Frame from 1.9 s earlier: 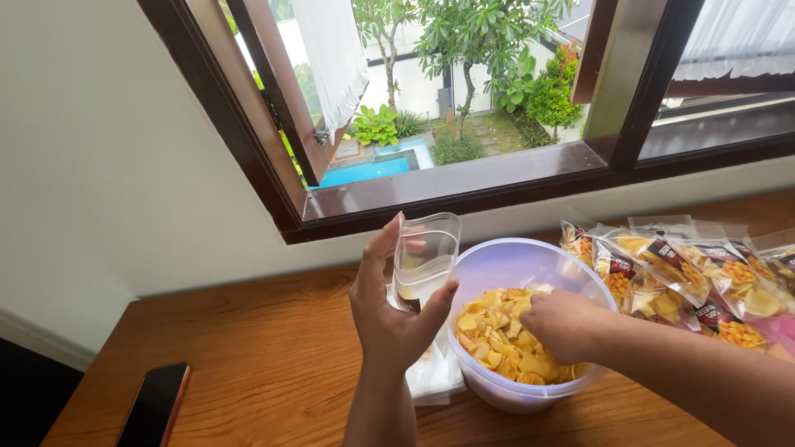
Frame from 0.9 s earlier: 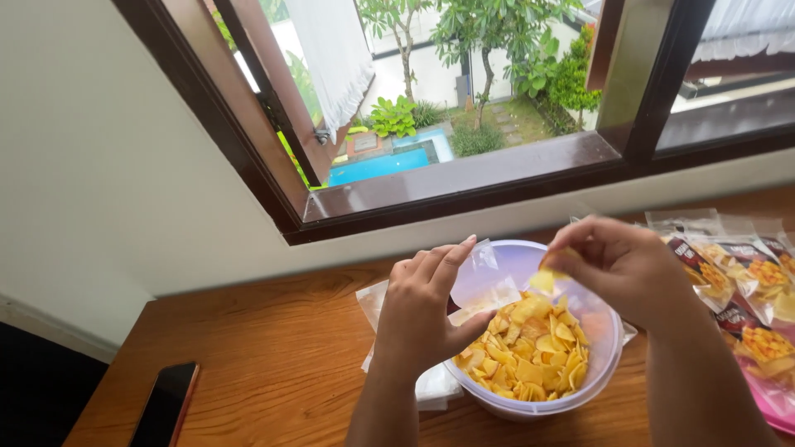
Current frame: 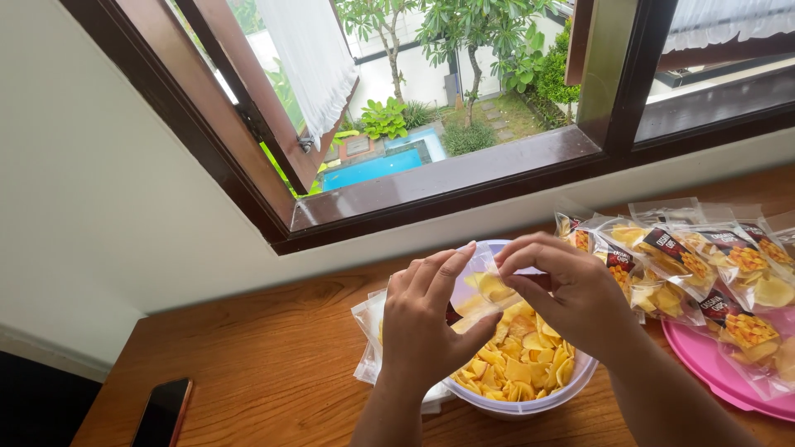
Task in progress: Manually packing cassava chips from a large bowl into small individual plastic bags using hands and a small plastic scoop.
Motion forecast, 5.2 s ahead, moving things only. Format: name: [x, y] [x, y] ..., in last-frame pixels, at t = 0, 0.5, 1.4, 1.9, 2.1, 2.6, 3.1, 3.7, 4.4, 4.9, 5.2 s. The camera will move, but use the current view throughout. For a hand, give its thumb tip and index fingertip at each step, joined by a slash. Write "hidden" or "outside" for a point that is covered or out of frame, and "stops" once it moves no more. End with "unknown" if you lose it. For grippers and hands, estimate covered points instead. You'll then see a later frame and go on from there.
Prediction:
clear zip bag with cassava chips label: [478, 292] [404, 276] [360, 285] [379, 288] [379, 289] [382, 288] [392, 288] [460, 292] [471, 293] [419, 279] [358, 303]
handful of yellow cassava chips: hidden hidden hidden hidden hidden hidden hidden [535, 250] [491, 271] hidden hidden
left hand: [497, 315]/[472, 249] [434, 280]/[376, 226] [396, 294]/[324, 235] [415, 304]/[347, 235] [414, 305]/[350, 235] [420, 307]/[354, 235] [426, 306]/[363, 234] [481, 320]/[452, 248] [491, 312]/[458, 246] [453, 293]/[399, 239] [360, 303]/[312, 248]
right hand: [509, 278]/[503, 279] [506, 279]/[500, 266] [544, 342]/[503, 310] [528, 336]/[505, 322] [508, 354]/[506, 323] [533, 328]/[512, 327] [531, 304]/[517, 316] [526, 260]/[526, 244] [501, 278]/[493, 264] [509, 269]/[496, 250] [512, 378]/[486, 323]

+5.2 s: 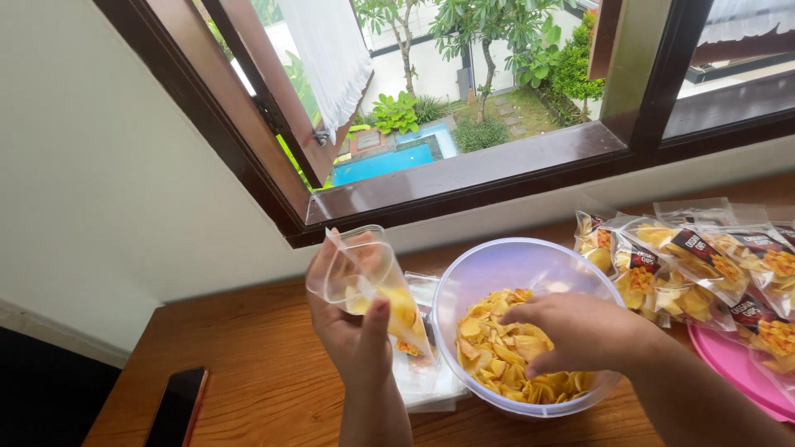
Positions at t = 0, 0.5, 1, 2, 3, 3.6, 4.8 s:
clear zip bag with cassava chips label: [379, 298] [392, 296] [397, 290] [412, 290] [469, 289] [491, 296] [371, 286]
handful of yellow cassava chips: hidden hidden hidden hidden [557, 274] [508, 293] hidden
left hand: [382, 299]/[332, 241] [417, 305]/[364, 244] [427, 306]/[370, 242] [446, 305]/[389, 239] [496, 318]/[466, 247] [511, 320]/[486, 250] [398, 295]/[345, 232]
right hand: [531, 379]/[504, 322] [558, 357]/[528, 346] [551, 380]/[516, 353] [547, 385]/[511, 360] [563, 278]/[554, 247] [512, 287]/[507, 282] [540, 352]/[508, 335]

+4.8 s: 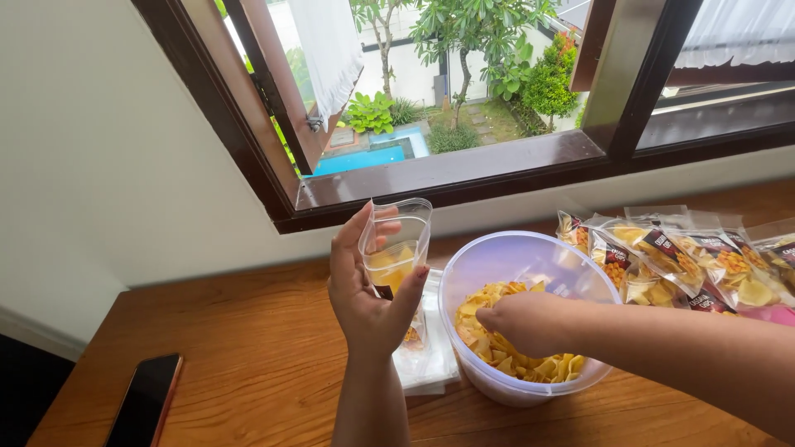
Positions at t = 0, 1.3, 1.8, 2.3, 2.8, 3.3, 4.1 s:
clear zip bag with cassava chips label: [395, 261] [413, 263] [420, 261] [440, 258] [494, 288] [498, 282] [501, 289]
handful of yellow cassava chips: hidden hidden hidden [527, 311] [534, 263] [524, 268] hidden
left hand: [424, 269]/[369, 208] [447, 274]/[398, 212] [451, 274]/[403, 212] [470, 280]/[434, 216] [515, 312]/[497, 247] [523, 306]/[502, 244] [527, 318]/[510, 248]
right hand: [528, 339]/[497, 324] [540, 349]/[512, 340] [526, 351]/[511, 349] [524, 316]/[508, 304] [536, 276]/[540, 256] [524, 288]/[509, 274] [538, 283]/[520, 285]

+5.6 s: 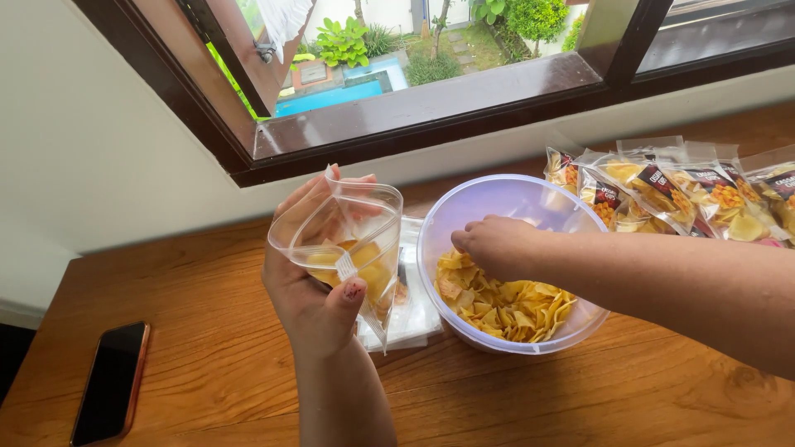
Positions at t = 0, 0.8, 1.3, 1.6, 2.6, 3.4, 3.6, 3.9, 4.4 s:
clear zip bag with cassava chips label: [354, 258] [378, 249] [455, 248] [467, 237] [435, 228] [398, 222] [403, 224] [408, 223] [423, 226]
handful of yellow cassava chips: hidden hidden [543, 191] [512, 205] hidden hidden hidden hidden hidden
left hand: [358, 278]/[324, 185] [410, 264]/[364, 175] [480, 273]/[456, 197] [498, 257]/[469, 181] [458, 254]/[439, 170] [426, 232]/[389, 152] [429, 235]/[396, 153] [434, 238]/[402, 155] [450, 244]/[421, 160]
right hand: [492, 265]/[472, 254] [492, 269]/[482, 254] [542, 203]/[536, 189] [506, 220]/[500, 207] [529, 188]/[514, 169] [492, 270]/[470, 246] [495, 264]/[472, 247] [487, 269]/[467, 254] [487, 263]/[463, 246]

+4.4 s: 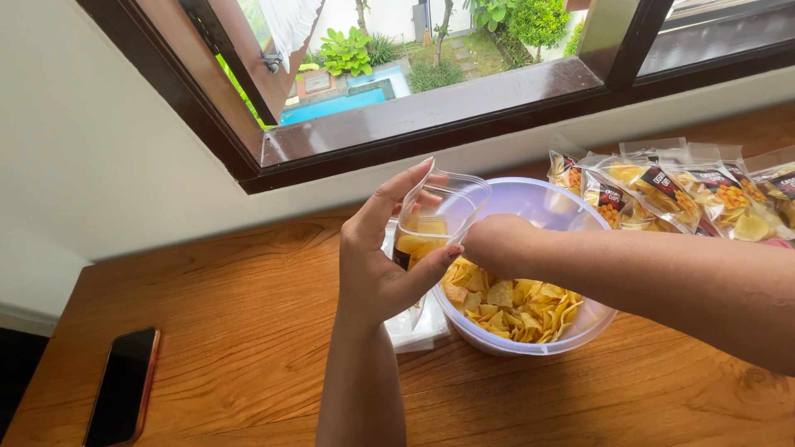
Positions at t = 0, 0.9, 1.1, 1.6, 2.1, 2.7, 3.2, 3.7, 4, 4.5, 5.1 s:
clear zip bag with cassava chips label: [431, 228] [463, 234] [453, 227] [444, 229] [425, 271] [493, 219] [490, 227] [503, 234] [505, 226] [519, 247] [521, 259]
handful of yellow cassava chips: hidden [520, 194] [478, 205] hidden hidden hidden hidden hidden hidden hidden hidden
left hand: [458, 245]/[428, 165] [501, 256]/[474, 178] [491, 248]/[458, 169] [487, 249]/[448, 166] [471, 333]/[348, 224] [512, 237]/[474, 180] [526, 270]/[474, 172] [483, 233]/[478, 174] [466, 222]/[491, 207] [503, 239]/[519, 206] [504, 243]/[512, 238]
right hand: [493, 267]/[469, 249] [525, 205]/[519, 195] [478, 214]/[475, 203] [479, 227]/[488, 186] [494, 345]/[474, 255] [528, 230]/[513, 191] [529, 229]/[524, 220] [534, 226]/[534, 226] [540, 211]/[545, 174] [540, 257]/[550, 227] [543, 284]/[529, 247]

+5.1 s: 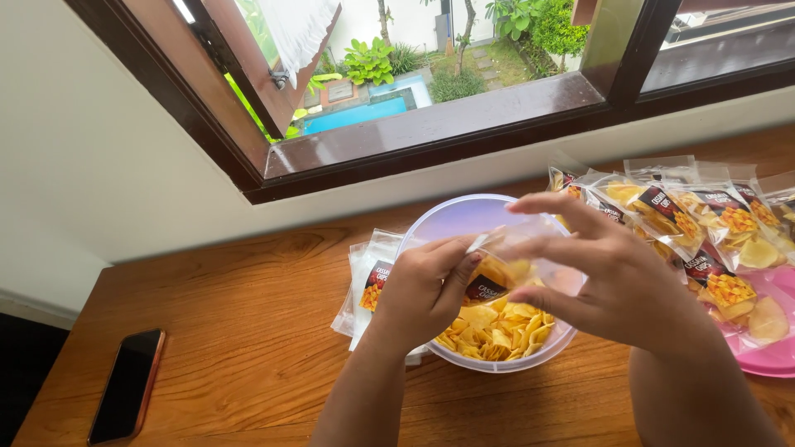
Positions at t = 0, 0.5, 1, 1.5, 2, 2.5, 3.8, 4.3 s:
clear zip bag with cassava chips label: [494, 273] [484, 272] [480, 276] [484, 285] [482, 284] [481, 283] [716, 144] [721, 213]
left hand: [477, 256]/[487, 252] [460, 237]/[485, 224] [467, 242]/[478, 226] [479, 251]/[488, 243] [459, 239]/[488, 213] [467, 243]/[483, 235] [377, 243]/[336, 210] [422, 286]/[382, 232]
right hand: [513, 298]/[502, 261] [522, 248]/[534, 198] [511, 238]/[525, 246] [503, 247]/[503, 249] [488, 250]/[489, 239] [502, 244]/[507, 247] [690, 184]/[752, 111] [708, 187]/[750, 157]

